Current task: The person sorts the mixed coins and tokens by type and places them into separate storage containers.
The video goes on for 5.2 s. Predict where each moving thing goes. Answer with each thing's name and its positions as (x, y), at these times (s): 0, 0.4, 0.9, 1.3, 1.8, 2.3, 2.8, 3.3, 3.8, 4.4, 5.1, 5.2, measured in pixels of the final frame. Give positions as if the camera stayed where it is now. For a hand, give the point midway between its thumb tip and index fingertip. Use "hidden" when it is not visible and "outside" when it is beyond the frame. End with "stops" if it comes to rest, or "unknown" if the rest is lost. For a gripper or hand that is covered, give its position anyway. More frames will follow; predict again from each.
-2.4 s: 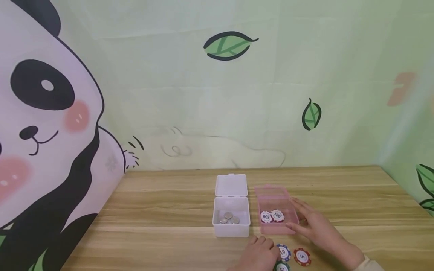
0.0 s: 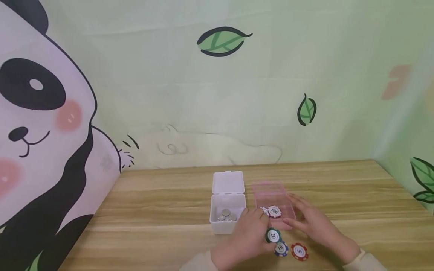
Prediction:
green poker chip: (273, 236) (271, 223) (266, 211) (269, 207) (273, 212) stops
left hand: (265, 228) (263, 216) (258, 205) (261, 203) (264, 199) (263, 202) (265, 200) (274, 207) (271, 219) (272, 236) (273, 240) (273, 241)

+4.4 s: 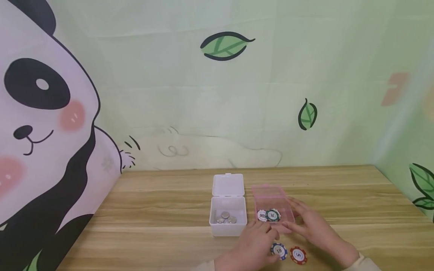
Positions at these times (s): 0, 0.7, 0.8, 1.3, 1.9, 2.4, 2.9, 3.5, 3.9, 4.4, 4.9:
blue poker chip: (279, 251) (280, 251) (279, 251) (279, 252) (279, 252) (278, 252) (278, 245) (273, 230) (270, 217) (268, 209) (266, 213)
left hand: (272, 239) (272, 244) (272, 244) (271, 244) (271, 245) (271, 244) (270, 238) (265, 220) (264, 211) (261, 202) (261, 200)

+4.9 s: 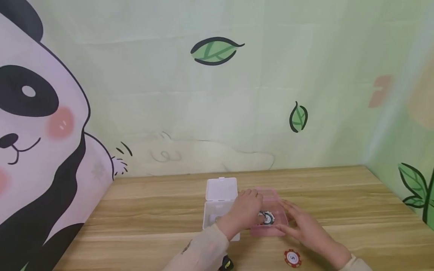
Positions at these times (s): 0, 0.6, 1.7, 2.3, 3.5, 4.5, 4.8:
left hand: (255, 203) (257, 207) (272, 237) (279, 247) (283, 251) (284, 250) (281, 246)

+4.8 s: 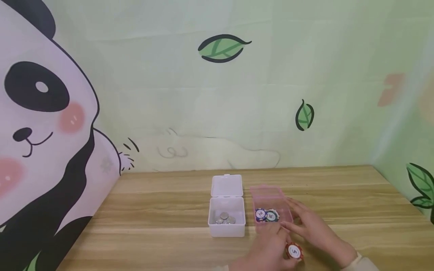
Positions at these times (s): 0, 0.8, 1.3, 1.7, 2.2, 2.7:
red poker chip: (294, 251) (281, 228) (268, 211) (267, 209) (265, 211) hidden
left hand: (285, 243) (271, 220) (260, 206) (259, 204) (260, 201) unknown

